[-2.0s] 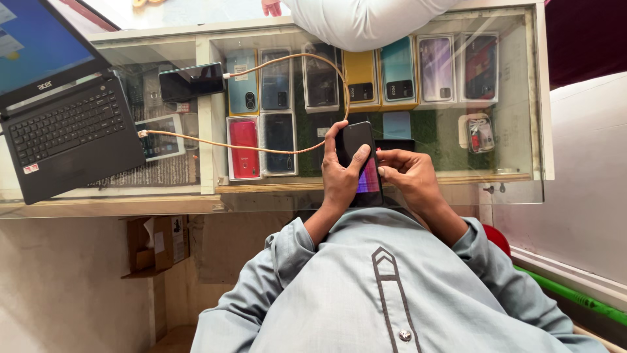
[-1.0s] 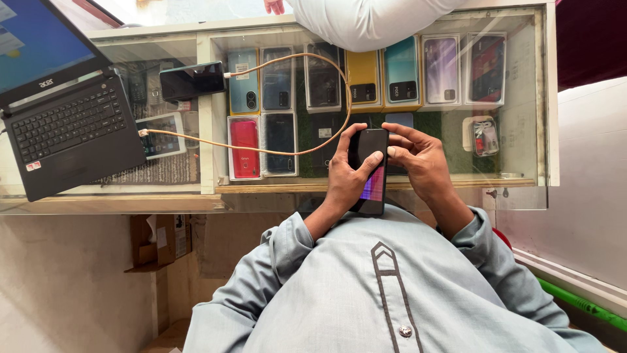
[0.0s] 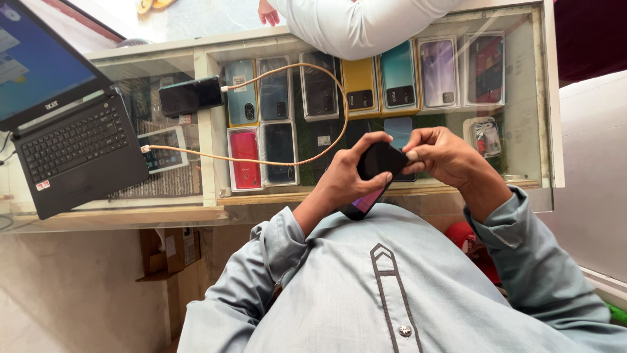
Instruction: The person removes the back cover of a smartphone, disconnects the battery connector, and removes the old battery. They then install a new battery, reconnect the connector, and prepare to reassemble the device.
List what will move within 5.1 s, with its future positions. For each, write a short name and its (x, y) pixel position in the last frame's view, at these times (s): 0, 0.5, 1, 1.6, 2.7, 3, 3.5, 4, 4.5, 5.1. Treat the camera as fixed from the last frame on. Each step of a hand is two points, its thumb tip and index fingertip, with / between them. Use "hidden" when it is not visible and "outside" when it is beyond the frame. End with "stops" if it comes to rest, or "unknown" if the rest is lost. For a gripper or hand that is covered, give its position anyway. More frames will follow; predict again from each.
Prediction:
smartphone body: (373, 180) (366, 188) (371, 193) (378, 210) (364, 165) (350, 161) stops
black phone back cover: (373, 180) (369, 185) (375, 192) (385, 213) (361, 170) (349, 169) (342, 171) (334, 180) stops
left hand: (390, 177)/(389, 139) (383, 195)/(391, 150) (385, 205)/(390, 131) (387, 225)/(406, 149) (361, 160)/(332, 137) (363, 154)/(321, 124) (358, 156)/(322, 121) (356, 161)/(319, 124) (347, 156)/(317, 127) (348, 154)/(315, 121)
right hand: (410, 150)/(409, 148) (398, 171)/(397, 163) (395, 165)/(387, 162) (410, 190)/(400, 185) (405, 183)/(390, 156) (385, 189)/(375, 158) (383, 190)/(371, 169) (380, 194)/(365, 174) (384, 192)/(372, 178) (385, 188)/(383, 166)

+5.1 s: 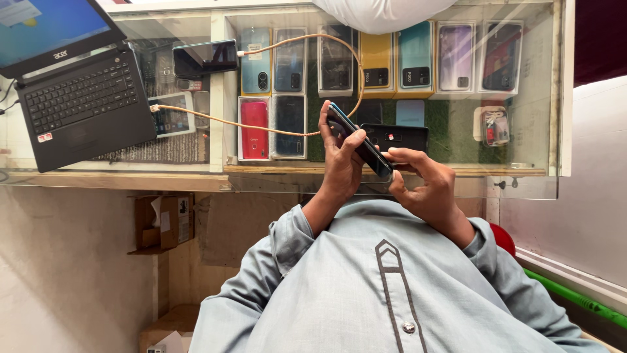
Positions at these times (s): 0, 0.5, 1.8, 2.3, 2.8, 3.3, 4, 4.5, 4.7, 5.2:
smartphone body: (359, 141) (352, 152) (317, 158) (340, 156) (355, 139) (400, 161) (397, 174) (432, 270) (442, 339) outside
black phone back cover: (362, 139) (365, 137) (425, 129) (391, 139) (385, 139) stops
left hand: (360, 135)/(326, 103) (345, 144)/(331, 100) (289, 138)/(321, 115) (312, 132)/(348, 129) (330, 133)/(350, 118) (337, 135)/(396, 151) (374, 125)/(424, 165) (447, 222)/(475, 280) (473, 302)/outside outside
right hand: (396, 169)/(395, 147) (400, 168)/(392, 155) (456, 151)/(453, 136) (428, 134)/(421, 126) (396, 161)/(383, 160) (436, 125)/(424, 125) (434, 147)/(430, 135) (488, 277)/(489, 261) outside/(504, 348) outside

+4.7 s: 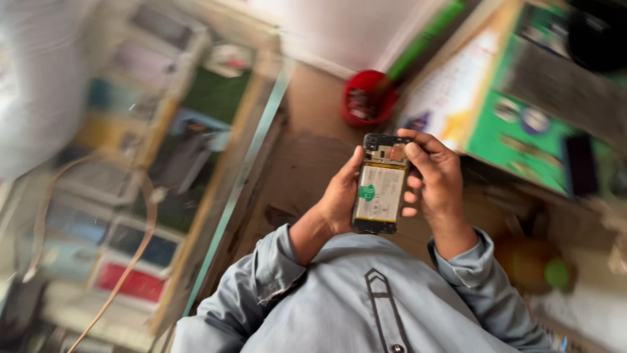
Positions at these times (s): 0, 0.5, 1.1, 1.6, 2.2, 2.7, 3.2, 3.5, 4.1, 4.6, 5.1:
smartphone body: (380, 184) (525, 237) (592, 280) (594, 294) (586, 285) (601, 289) (590, 283) (590, 284) (583, 281) (585, 277) (543, 246)
left hand: (358, 143)/(409, 155) (525, 193)/(565, 227) (608, 245)/outside (605, 255)/(624, 296) (594, 248)/(615, 270) (610, 253)/outside (597, 246)/(620, 265) (598, 248)/(619, 267) (589, 245)/(608, 258) (591, 240)/(610, 253) (537, 211)/(570, 215)
right hand: (412, 146)/(403, 133) (567, 220)/(561, 203) outside outside outside outside outside outside outside outside (563, 304)/(558, 299)

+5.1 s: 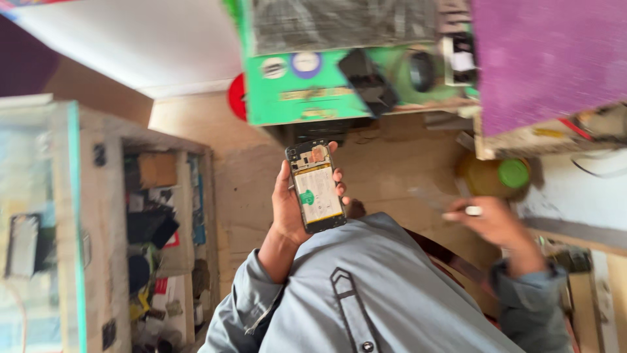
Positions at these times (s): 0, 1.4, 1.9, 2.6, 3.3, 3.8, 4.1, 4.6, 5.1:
smartphone body: (315, 186) (7, 267) outside outside (0, 272) (3, 277) (28, 268) (34, 262) (35, 262)
metal tweezers: hidden (35, 193) outside stops
flat metal pry tool: (427, 199) (37, 203) outside stops
left hand: (284, 159)/(333, 144) outside outside outside outside outside outside/(7, 253) outside/(23, 249) outside/(22, 245)
right hand: (448, 217)/(448, 213) (44, 197)/(49, 189) outside outside outside outside outside outside outside

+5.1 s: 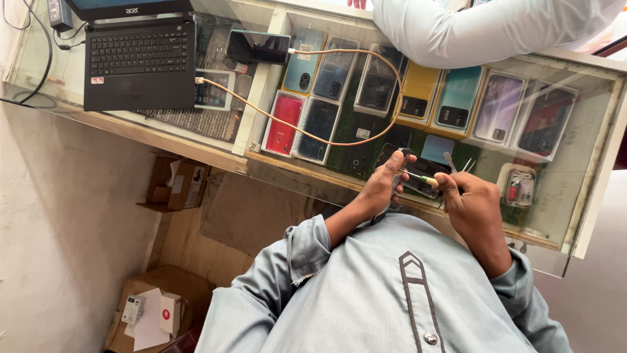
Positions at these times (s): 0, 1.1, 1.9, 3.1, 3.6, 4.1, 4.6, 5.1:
smartphone body: (394, 180) (391, 183) (392, 181) (393, 172) (394, 179) (392, 182) (380, 177) (392, 179)
green-handled screwdriver: (431, 181) (439, 179) (437, 180) (451, 173) (422, 180) (416, 184) (432, 169) (425, 169)
left hand: (396, 153)/(416, 161) (395, 147)/(416, 160) (394, 146)/(414, 161) (395, 141)/(410, 153) (393, 145)/(410, 167) (392, 147)/(410, 167) (368, 142)/(404, 153) (379, 147)/(414, 155)
right hand: (434, 180)/(435, 177) (435, 181)/(442, 168) (435, 185)/(443, 175) (453, 177)/(450, 168) (407, 176)/(411, 158) (405, 181)/(410, 165) (426, 169)/(426, 160) (408, 169)/(413, 161)

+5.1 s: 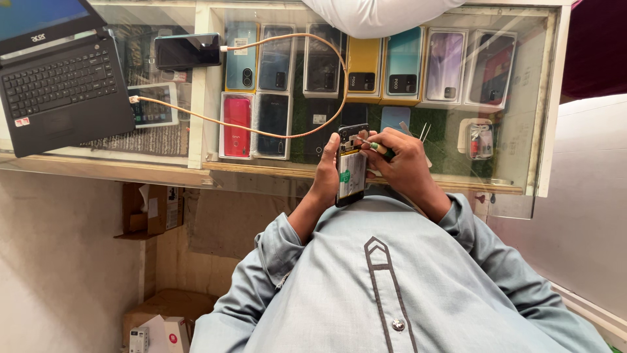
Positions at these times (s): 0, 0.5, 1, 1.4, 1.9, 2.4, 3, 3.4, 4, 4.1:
green-handled screwdriver: (380, 149) (378, 154) (378, 152) (376, 158) (376, 150) (393, 142) (390, 150) (392, 141) (404, 133) (399, 143)
left hand: (332, 136)/(369, 136) (338, 137)/(371, 135) (337, 134)/(370, 133) (338, 133)/(373, 132) (345, 137)/(371, 140) (330, 128)/(375, 130) (338, 138)/(374, 130) (341, 135)/(377, 136) (315, 126)/(365, 127) (315, 125)/(364, 127)
right hand: (364, 153)/(367, 143) (370, 160)/(365, 145) (356, 156)/(361, 145) (358, 157)/(356, 146) (359, 155)/(364, 147) (373, 145)/(377, 145) (371, 148)/(375, 141) (376, 147)/(379, 141) (404, 135)/(403, 130) (396, 143)/(401, 136)

